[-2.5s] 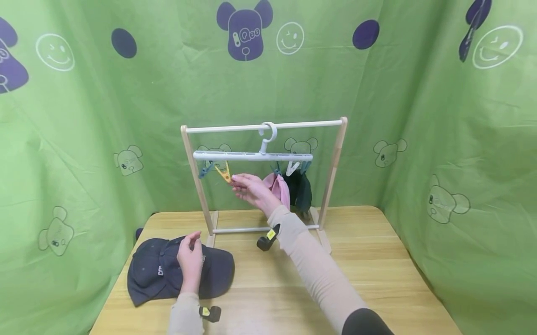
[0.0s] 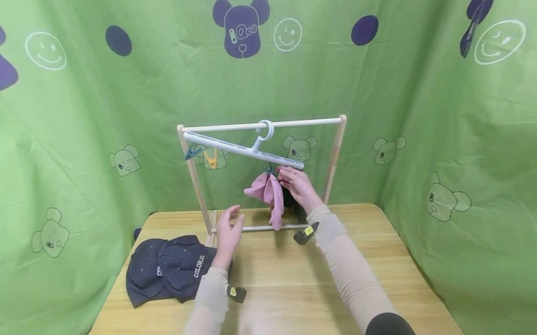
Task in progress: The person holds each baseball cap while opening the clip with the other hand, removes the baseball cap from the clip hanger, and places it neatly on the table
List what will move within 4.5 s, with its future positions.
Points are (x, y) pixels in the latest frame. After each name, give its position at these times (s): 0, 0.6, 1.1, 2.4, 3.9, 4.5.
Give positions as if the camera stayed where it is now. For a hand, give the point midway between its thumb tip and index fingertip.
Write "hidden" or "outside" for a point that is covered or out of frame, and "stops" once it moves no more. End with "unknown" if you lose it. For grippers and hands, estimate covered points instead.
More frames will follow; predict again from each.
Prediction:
pink baseball cap: (268, 194) (268, 194) (266, 195) (270, 206) (268, 214) (269, 216)
left hand: (255, 209) (269, 202) (277, 198) (281, 197) (273, 205) (273, 207)
right hand: (293, 169) (288, 169) (285, 170) (283, 169) stops

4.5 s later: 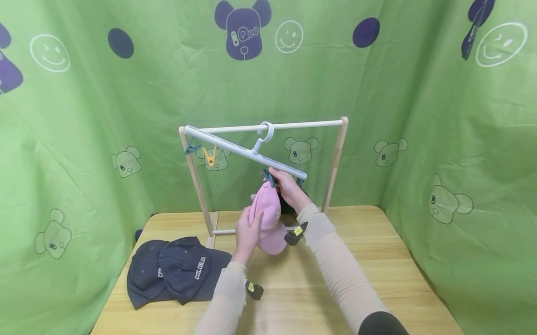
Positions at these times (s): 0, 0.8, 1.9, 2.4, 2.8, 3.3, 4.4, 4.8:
pink baseball cap: (269, 218) (269, 218) (270, 221) (271, 222) (271, 223) (272, 238) (261, 238) (255, 241)
left hand: (273, 208) (271, 208) (274, 210) (275, 212) (275, 213) (274, 219) (263, 221) (257, 224)

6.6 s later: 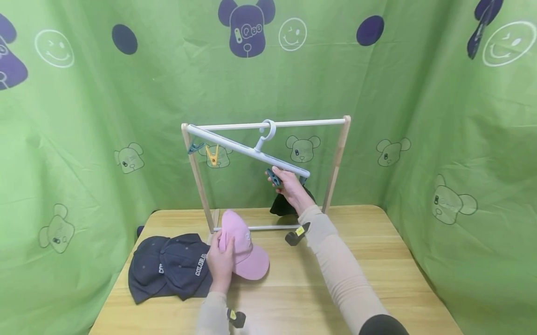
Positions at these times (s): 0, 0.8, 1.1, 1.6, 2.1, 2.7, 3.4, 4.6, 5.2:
pink baseball cap: (241, 246) (237, 251) (236, 252) (235, 254) (235, 256) stops
left hand: (242, 233) (235, 240) (233, 242) (232, 245) (230, 248) (227, 250) (233, 251) (232, 253) (227, 252)

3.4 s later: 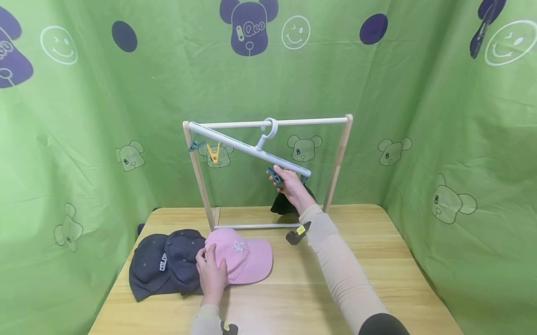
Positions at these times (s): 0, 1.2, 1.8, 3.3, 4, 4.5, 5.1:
left hand: (234, 250) (232, 251) (228, 250) (239, 234) (247, 222) (257, 214) (267, 211)
right hand: (285, 168) (285, 168) (286, 167) (297, 181) (314, 178) (322, 176) (321, 173)

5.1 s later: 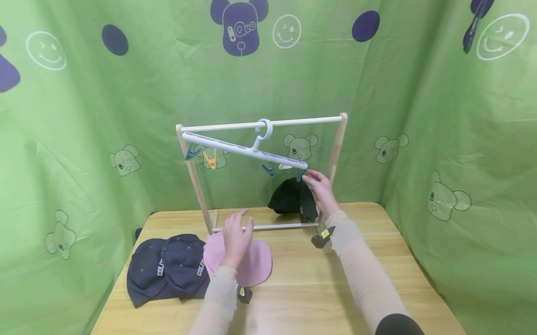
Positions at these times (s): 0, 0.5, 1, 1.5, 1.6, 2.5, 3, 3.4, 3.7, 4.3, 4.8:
dark green baseball cap: (293, 198) (293, 198) (293, 198) (292, 199) (291, 200) (289, 211) (288, 213) (290, 213) (289, 214) (286, 214) (285, 218)
pale blue clip hanger: (247, 152) (246, 152) (246, 151) (243, 154) (242, 155) (238, 157) (236, 158) (236, 158) (233, 158) stops
left hand: (264, 213) (271, 212) (278, 212) (279, 214) (279, 214) (289, 210) (296, 205) (302, 206) (305, 207) (303, 209) (298, 209)
right hand: (318, 173) (315, 171) (313, 173) (312, 172) (312, 171) (310, 174) (309, 174) (309, 174) (307, 175) (304, 176) (303, 177)

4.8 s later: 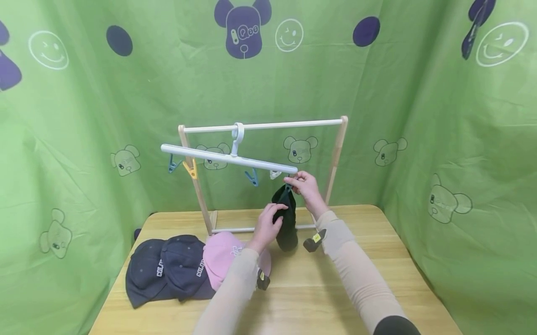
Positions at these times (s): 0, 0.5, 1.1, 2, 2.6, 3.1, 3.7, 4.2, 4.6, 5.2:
dark green baseball cap: (286, 217) (283, 222) (283, 223) (283, 224) (283, 226) (285, 226) (287, 228) (286, 229) (281, 228) (278, 229)

